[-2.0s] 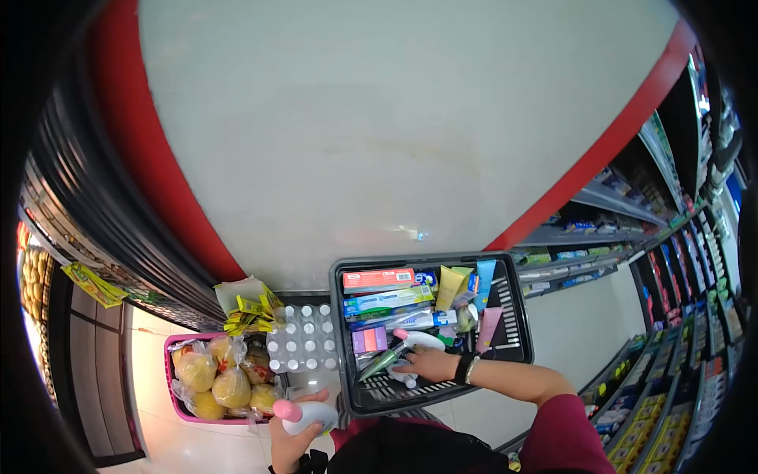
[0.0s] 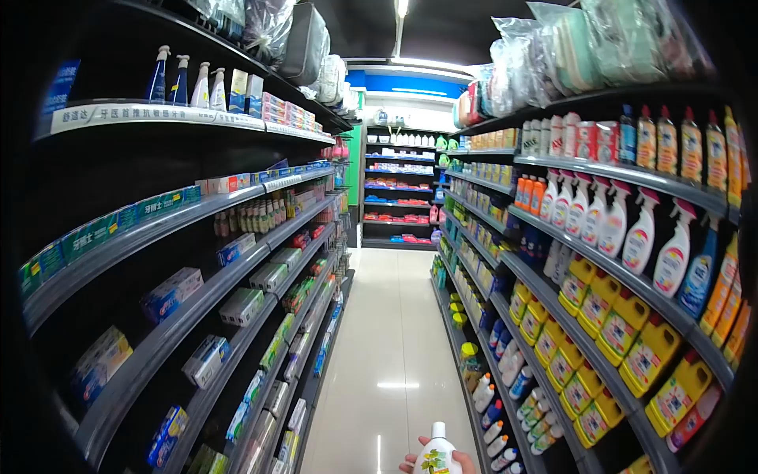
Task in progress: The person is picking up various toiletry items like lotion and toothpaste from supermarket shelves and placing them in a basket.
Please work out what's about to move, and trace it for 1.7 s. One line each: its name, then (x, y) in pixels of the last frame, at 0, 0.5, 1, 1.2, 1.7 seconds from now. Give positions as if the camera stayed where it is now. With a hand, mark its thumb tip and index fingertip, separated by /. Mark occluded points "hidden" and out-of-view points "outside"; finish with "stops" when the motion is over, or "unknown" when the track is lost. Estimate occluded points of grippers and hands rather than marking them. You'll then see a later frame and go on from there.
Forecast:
white lotion bottle with pink cap: hidden hidden (328, 295) (351, 274) (369, 249)
white lotion bottle with white cap: hidden hidden (449, 296) (452, 286) (441, 254)

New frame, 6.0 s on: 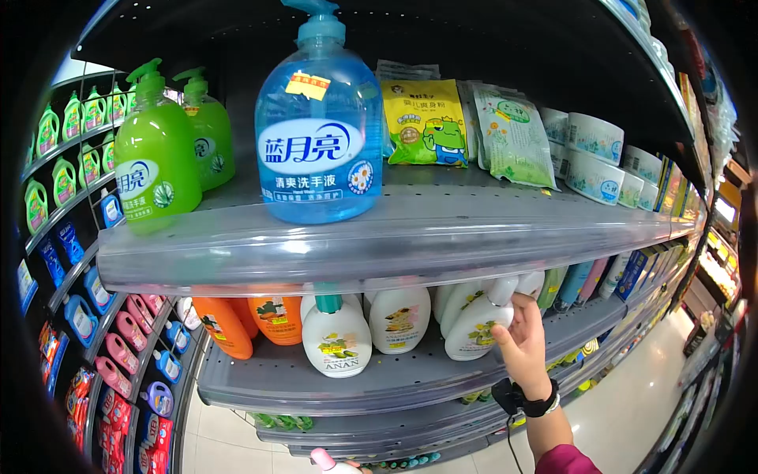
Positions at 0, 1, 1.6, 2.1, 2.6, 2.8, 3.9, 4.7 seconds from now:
white lotion bottle with pink cap: (339, 469) (367, 472) (446, 432) (406, 344) (404, 341) (403, 337) (475, 300) hidden
left hand: outside/(351, 473) outside/(373, 462) outside/(395, 439) (350, 473)/(362, 447) (322, 457)/(339, 436) (311, 452)/(328, 438) (547, 430)/(540, 421) (678, 391)/(678, 392)
right hand: (490, 328)/(504, 291) (486, 398)/(495, 381) (450, 453)/(449, 416) (404, 374)/(427, 337) (403, 362)/(435, 316) (403, 359)/(435, 315) (614, 392)/(619, 382) unknown

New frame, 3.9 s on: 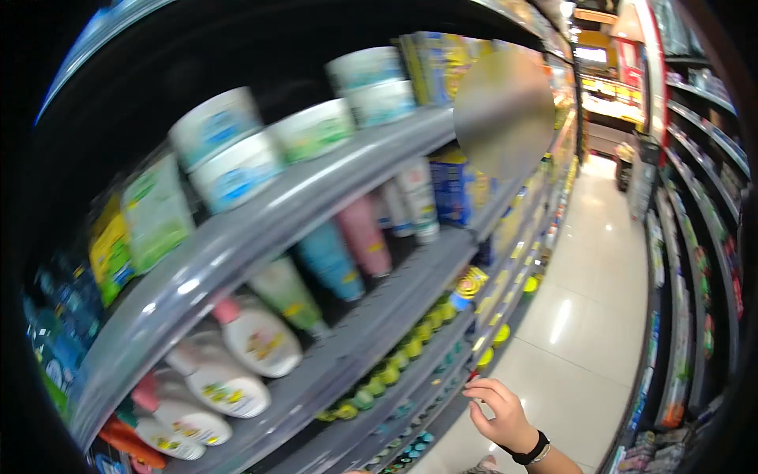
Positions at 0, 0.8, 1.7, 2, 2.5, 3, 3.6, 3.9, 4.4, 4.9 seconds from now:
left hand: outside/(365, 473) (623, 299)/(624, 296) (607, 202)/(609, 202) (626, 183)/(627, 184) (643, 164)/(644, 166) (624, 147)/(625, 148) (612, 135)/(613, 136) (614, 123)/(615, 125) (617, 122)/(618, 124) (611, 118)/(612, 119)
right hand: (473, 403)/(469, 392) (677, 342)/(678, 334) (649, 211)/(649, 207) (659, 200)/(659, 197) (671, 186)/(670, 183) (650, 155)/(649, 153) (634, 143)/(634, 142) (635, 133)/(635, 132) (636, 132)/(636, 132) (627, 121)/(627, 120)

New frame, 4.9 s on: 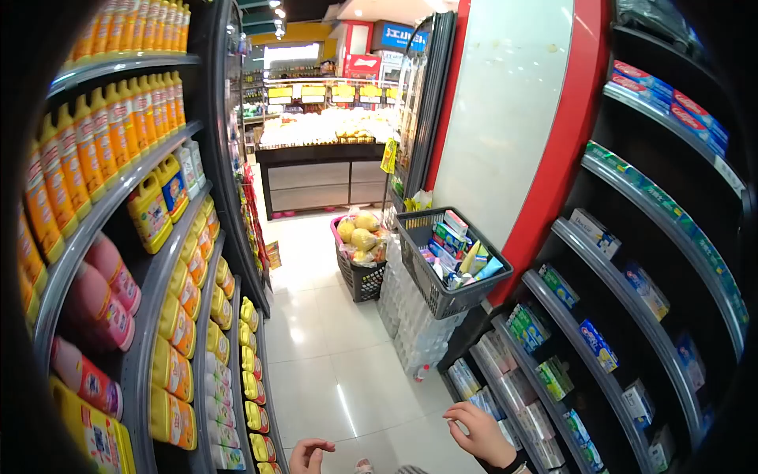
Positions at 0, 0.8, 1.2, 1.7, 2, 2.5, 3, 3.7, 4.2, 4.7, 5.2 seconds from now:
white lotion bottle with pink cap: hidden (440, 273) (440, 273) (440, 273) (443, 272) (445, 265) (414, 205) (413, 193) (412, 199) (430, 213) (452, 259)
pink cosmetic tube: hidden (472, 287) (472, 287) (472, 287) (472, 287) (472, 287) (472, 287) (471, 284) (470, 281) (474, 254) (480, 293)
left hand: (321, 449)/(327, 444) (398, 226)/(401, 226) (426, 198)/(428, 199) (425, 174)/(428, 174) (416, 172)/(420, 172) (420, 168)/(423, 169) (428, 172)/(443, 173) (429, 162)/(437, 166) (431, 170)/(439, 178) (453, 185)/(460, 194) (477, 227)/(486, 245)
right hand: (452, 423)/(449, 415) (458, 255)/(457, 252) (463, 242)/(464, 240) (451, 205)/(455, 206) (443, 237)/(449, 241) (443, 228)/(450, 230) (431, 172)/(435, 176) (474, 208)/(480, 212) (480, 249)/(482, 250) (488, 221)/(491, 224) (510, 262)/(512, 269)

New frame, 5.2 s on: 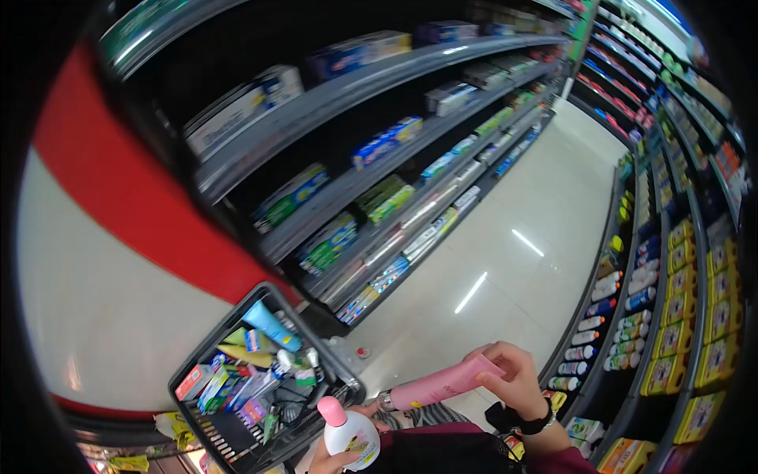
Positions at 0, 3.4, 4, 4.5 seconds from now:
white lotion bottle with pink cap: (352, 436) hidden hidden (599, 84)
pink cosmetic tube: (441, 385) hidden hidden (637, 112)

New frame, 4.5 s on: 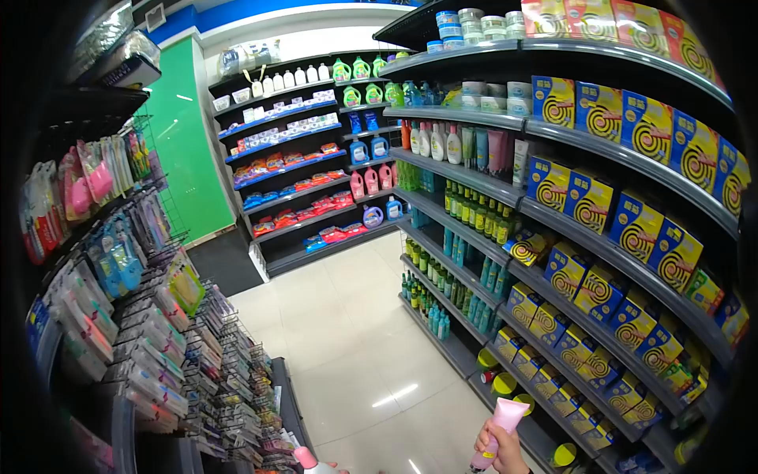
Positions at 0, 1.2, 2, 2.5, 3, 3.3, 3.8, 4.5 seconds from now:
white lotion bottle with pink cap: (317, 469) (296, 290) (377, 215) (413, 184) (425, 155) (438, 145) (455, 145) (456, 146)
pink cosmetic tube: (499, 431) (373, 265) (421, 213) (441, 190) (449, 190) (457, 196) (471, 201) (474, 203)
left hand: outside/(335, 464) (297, 291)/(307, 289) unknown
right hand: (485, 420)/(483, 424) (367, 262)/(369, 266) unknown

